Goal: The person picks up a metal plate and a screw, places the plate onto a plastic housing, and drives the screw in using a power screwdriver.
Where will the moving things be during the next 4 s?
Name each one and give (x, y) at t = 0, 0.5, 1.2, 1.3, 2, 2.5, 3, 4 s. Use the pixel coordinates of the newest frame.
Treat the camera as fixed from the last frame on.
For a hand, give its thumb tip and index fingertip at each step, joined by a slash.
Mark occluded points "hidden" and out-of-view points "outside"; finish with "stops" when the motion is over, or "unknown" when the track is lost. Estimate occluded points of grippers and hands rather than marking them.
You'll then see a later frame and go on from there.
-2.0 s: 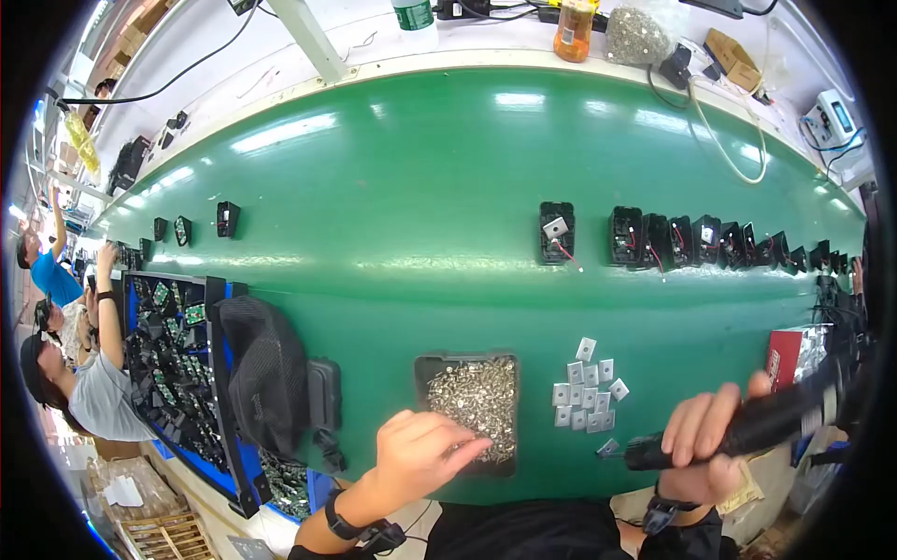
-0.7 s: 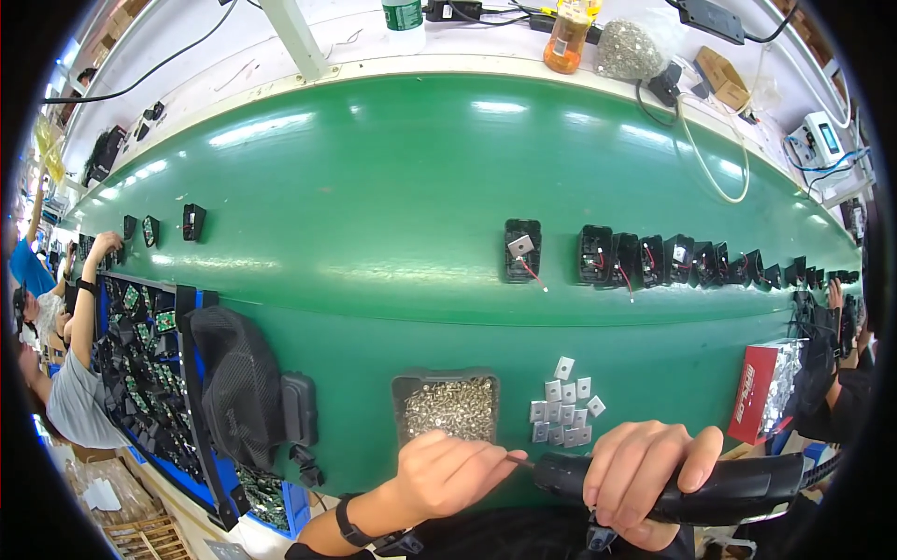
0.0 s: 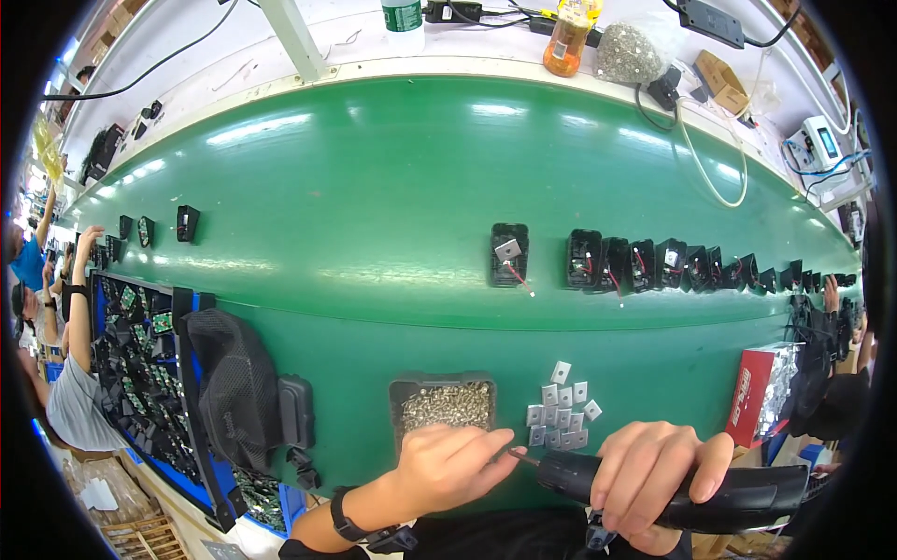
black power screwdriver: (676, 490) (694, 476) (721, 478) (716, 475) (716, 450) (673, 384) (535, 297) (623, 375)
black plastic housing: (509, 255) (509, 255) (509, 255) (509, 255) (509, 255) (509, 255) (534, 283) (461, 295)
small silver screw: (510, 451) (526, 452) (542, 450) (541, 448) (559, 440) (558, 322) (472, 262) (510, 315)
left hand: (511, 451)/(507, 435) (517, 450)/(524, 443) (534, 449)/(535, 444) (534, 447)/(534, 444) (549, 446)/(555, 427) (492, 322)/(497, 271) (495, 310)/(507, 236) (452, 298)/(465, 249)
right hand: (649, 553)/(714, 483) (664, 542)/(729, 474) (662, 545)/(720, 486) (661, 542)/(718, 484) (648, 514)/(699, 480) (639, 440)/(735, 355) (556, 379)/(630, 299) (659, 480)/(713, 447)

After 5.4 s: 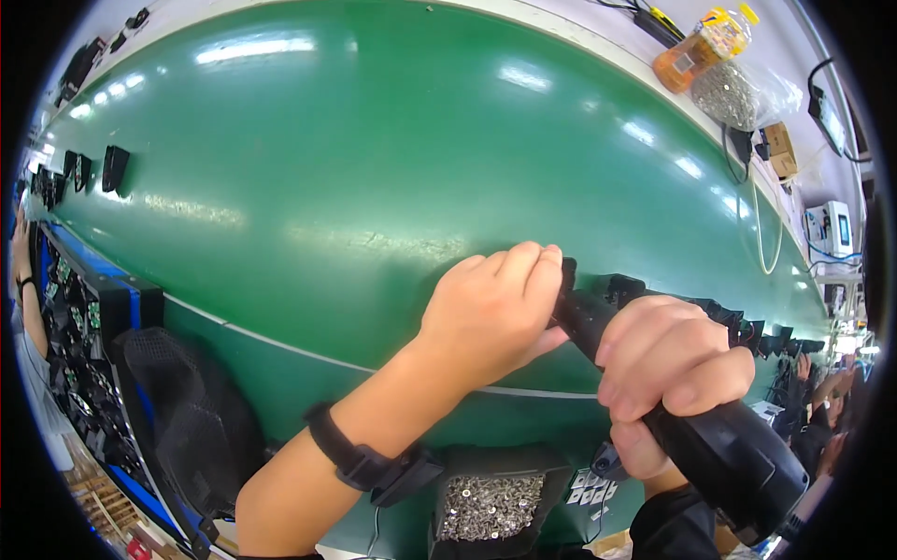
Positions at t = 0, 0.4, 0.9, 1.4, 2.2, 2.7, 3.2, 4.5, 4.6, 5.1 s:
black power screwdriver: (673, 406) (715, 431) (679, 458) (732, 429) stops
black plastic housing: (563, 287) (546, 290) (485, 276) stops
black plastic housing: (624, 288) (624, 288) (624, 288) (568, 294) (586, 297) (570, 303) (567, 301) hidden hidden hidden
black plastic housing: (658, 301) (658, 301) (658, 301) (658, 301) hidden hidden hidden (552, 287) (554, 286) (563, 300)
small metal plate: (625, 417) (625, 417) (625, 417) (606, 420) (611, 286) hidden hidden hidden hidden hidden
small metal plate: (631, 449) (631, 449) (631, 449) (631, 449) (631, 449) (631, 449) (631, 449) (610, 424) (616, 424) (608, 372)
left hand: (550, 326)/(556, 251) (547, 328)/(545, 243) (503, 461)/(530, 446) (486, 299)/(547, 232) (541, 317)/(615, 233) (537, 318)/(612, 233) (536, 314)/(599, 230) (523, 317)/(574, 258) (528, 317)/(577, 257) (556, 322)/(632, 250)
right hand: (596, 438)/(682, 401) (666, 481)/(783, 408) (643, 456)/(668, 423) (580, 421)/(576, 410) (597, 289)/(604, 277) (572, 295)/(578, 281) (573, 289)/(570, 276) (596, 423)/(606, 412) (602, 420)/(611, 412) (596, 301)/(602, 286)

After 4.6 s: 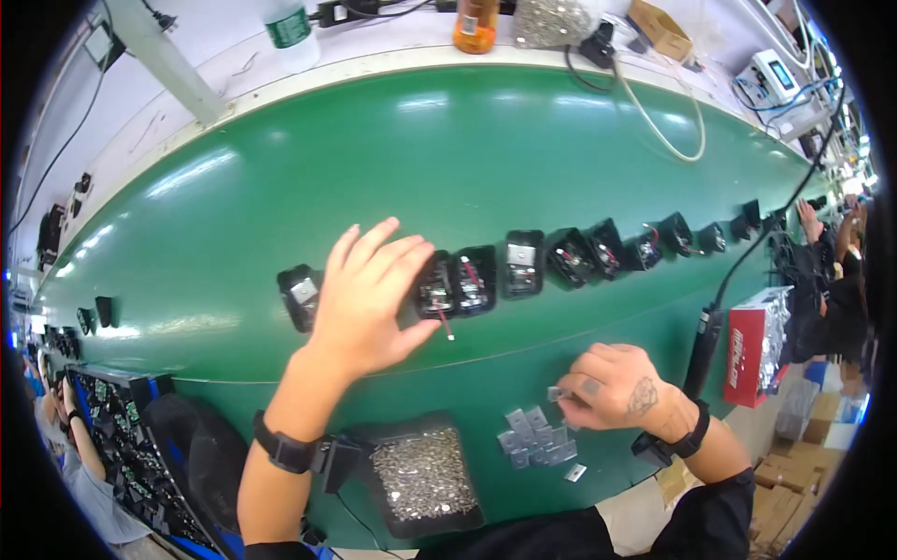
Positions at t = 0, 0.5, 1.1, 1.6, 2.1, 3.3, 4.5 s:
black power screwdriver: (702, 353) (702, 353) (702, 353) (702, 353) (702, 353) (702, 353) (729, 420)
black plastic housing: (475, 280) (475, 280) (475, 280) (457, 283) (452, 289) (456, 283) (471, 265)
small metal plate: (556, 393) (502, 342) (425, 268) stops
small metal plate: (548, 429) (548, 429) (548, 429) (569, 415) (536, 365) (456, 276) (469, 261)
left hand: (423, 320)/(428, 251) (442, 315)/(452, 221) (442, 326)/(448, 238) (440, 315)/(451, 245) (440, 328)/(443, 256) (453, 323)/(451, 251) (476, 465)/(475, 465)
right hand: (564, 393)/(561, 381) (467, 281)/(457, 266) (514, 311)/(490, 301) (574, 428)/(572, 409) (556, 363)/(553, 363) (484, 321)/(459, 284) (698, 470)/(715, 385)

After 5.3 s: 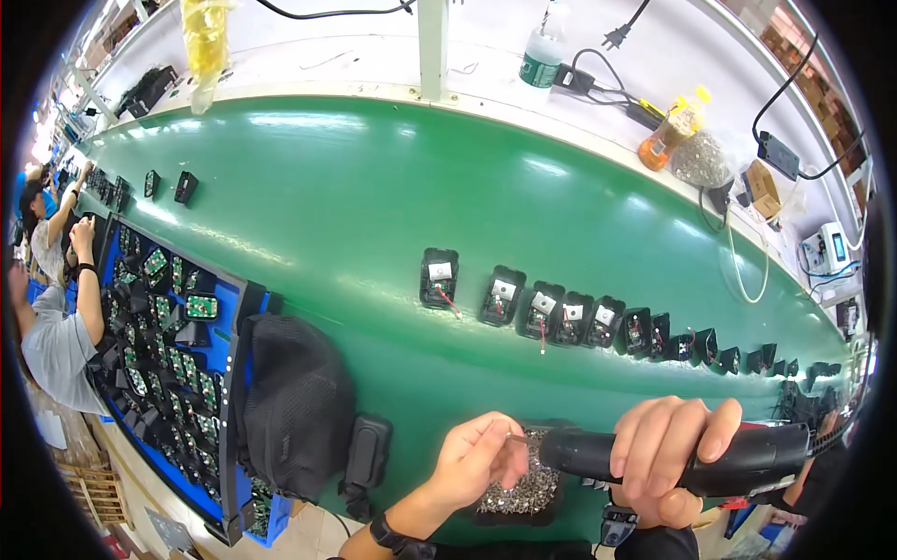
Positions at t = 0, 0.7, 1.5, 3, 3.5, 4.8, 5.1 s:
black power screwdriver: (680, 458) (647, 349) (583, 276) (562, 259) (558, 263) (729, 503) (746, 487)
black plastic housing: (502, 295) (502, 295) (500, 285) (497, 289) (496, 284) (439, 287) (439, 287)
small metal plate: (503, 290) (503, 290) (505, 288) (505, 291) (505, 290) (429, 284) (429, 284)
left hand: (496, 417)/(517, 436) (511, 362)/(482, 321) (515, 319)/(482, 277) (503, 315)/(479, 274) (500, 312)/(479, 274) (534, 489)/(535, 479) (550, 472)/(567, 478)
right hand: (650, 505)/(707, 445) (598, 394)/(661, 322) (549, 327)/(583, 239) (511, 314)/(521, 230) (519, 319)/(538, 240) (777, 504)/(752, 528) (754, 521)/(753, 511)

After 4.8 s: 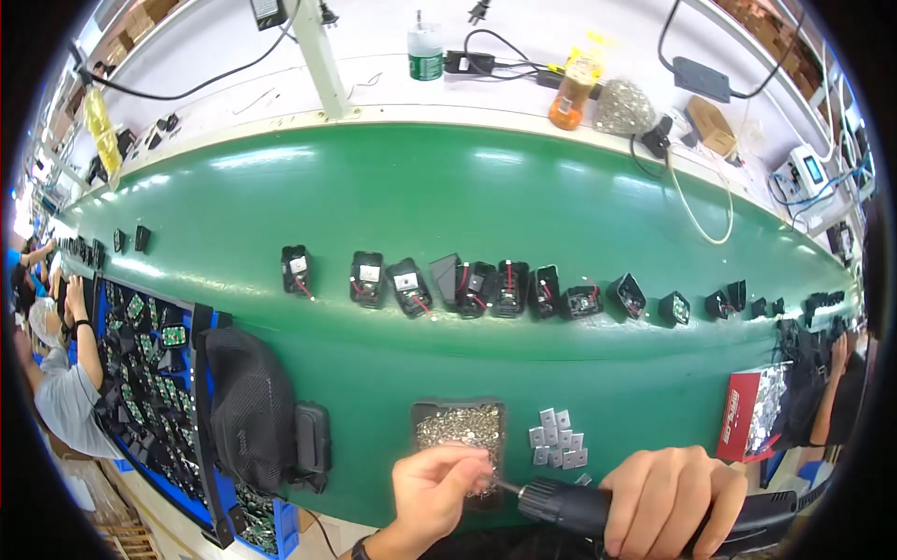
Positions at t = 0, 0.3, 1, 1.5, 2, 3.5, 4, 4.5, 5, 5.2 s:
black power screwdriver: (659, 515) (692, 493) (686, 436) (418, 208) (397, 222) (457, 299) (469, 306) (706, 425) (722, 452) (723, 449)
black plastic housing: (409, 287) (409, 287) (409, 287) (426, 275) (422, 271) (378, 262) (375, 264) hidden hidden hidden
black plastic housing: (447, 280) (447, 280) (447, 280) (447, 280) (447, 280) (447, 280) (447, 280) (447, 280) (407, 280) (404, 282)
black plastic housing: (476, 287) (476, 287) (476, 287) (476, 287) (476, 287) (476, 287) (476, 287) (476, 287) (426, 279) (422, 281)
small metal plate: (406, 281) (406, 281) (406, 281) (445, 277) (442, 272) (391, 267) (382, 264) hidden hidden hidden
left hand: (474, 462)/(477, 452) (489, 445)/(511, 451) (460, 368)/(426, 312) (446, 317)/(429, 259) (450, 318)/(431, 252) (433, 323)/(425, 311) (429, 321)/(420, 326) (429, 339)/(425, 291) (404, 312)/(420, 250) (399, 310)/(415, 252)
right hand: (752, 514)/(706, 549) (721, 530)/(718, 519) (644, 492)/(692, 449) (462, 325)/(473, 252) (445, 305)/(472, 220) (493, 394)/(579, 296) (497, 406)/(582, 316) (649, 476)/(705, 417) (712, 464)/(727, 436) (710, 462)/(725, 435)

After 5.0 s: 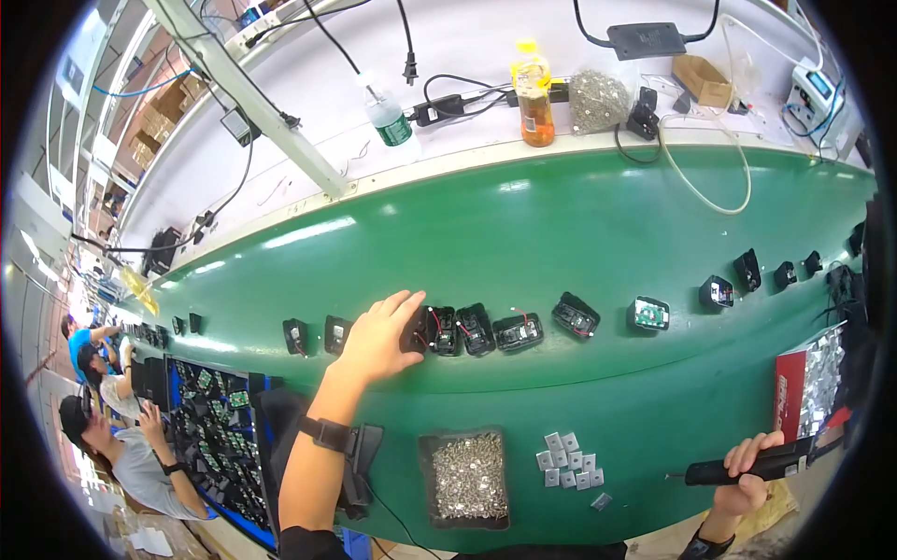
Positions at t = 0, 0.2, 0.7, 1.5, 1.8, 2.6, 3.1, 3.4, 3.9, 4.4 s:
black power screwdriver: (750, 465) (751, 461) (746, 456) (748, 446) (745, 411) (762, 393) stops
black plastic housing: hidden hidden hidden (373, 350) (373, 350) (373, 350) (373, 350) (360, 334) (397, 431) (401, 437)
black plastic housing: (411, 329) (410, 331) (382, 324) (665, 348) (647, 301) (644, 327) (715, 408) stops
black plastic housing: (425, 326) (422, 328) (395, 320) (677, 343) (659, 294) (619, 270) (663, 267) stops
black plastic housing: (517, 332) (517, 332) (517, 332) (517, 332) (517, 332) (517, 332) (517, 332) (517, 332) (479, 326) (517, 389)
pair of black plastic housings: (460, 330) (460, 330) (460, 330) (460, 330) (460, 330) (460, 330) (460, 330) (460, 330) (460, 330) (428, 323)
left hand: (418, 356)/(420, 300) (413, 355)/(417, 303) (409, 339)/(382, 294) (671, 375)/(669, 312) (662, 323)/(643, 273) (638, 295)/(609, 252) (576, 331)/(583, 287) (363, 350)/(375, 305) (406, 448)/(411, 400) (438, 351)/(451, 294)
right hand: (745, 475)/(766, 438) (742, 473)/(764, 437) (739, 465)/(762, 428) (719, 453)/(733, 430) (716, 420)/(732, 401) (643, 351)/(662, 321) (710, 416)/(724, 401) (733, 431)/(757, 399) (488, 346)/(470, 303) (523, 409)/(508, 358)

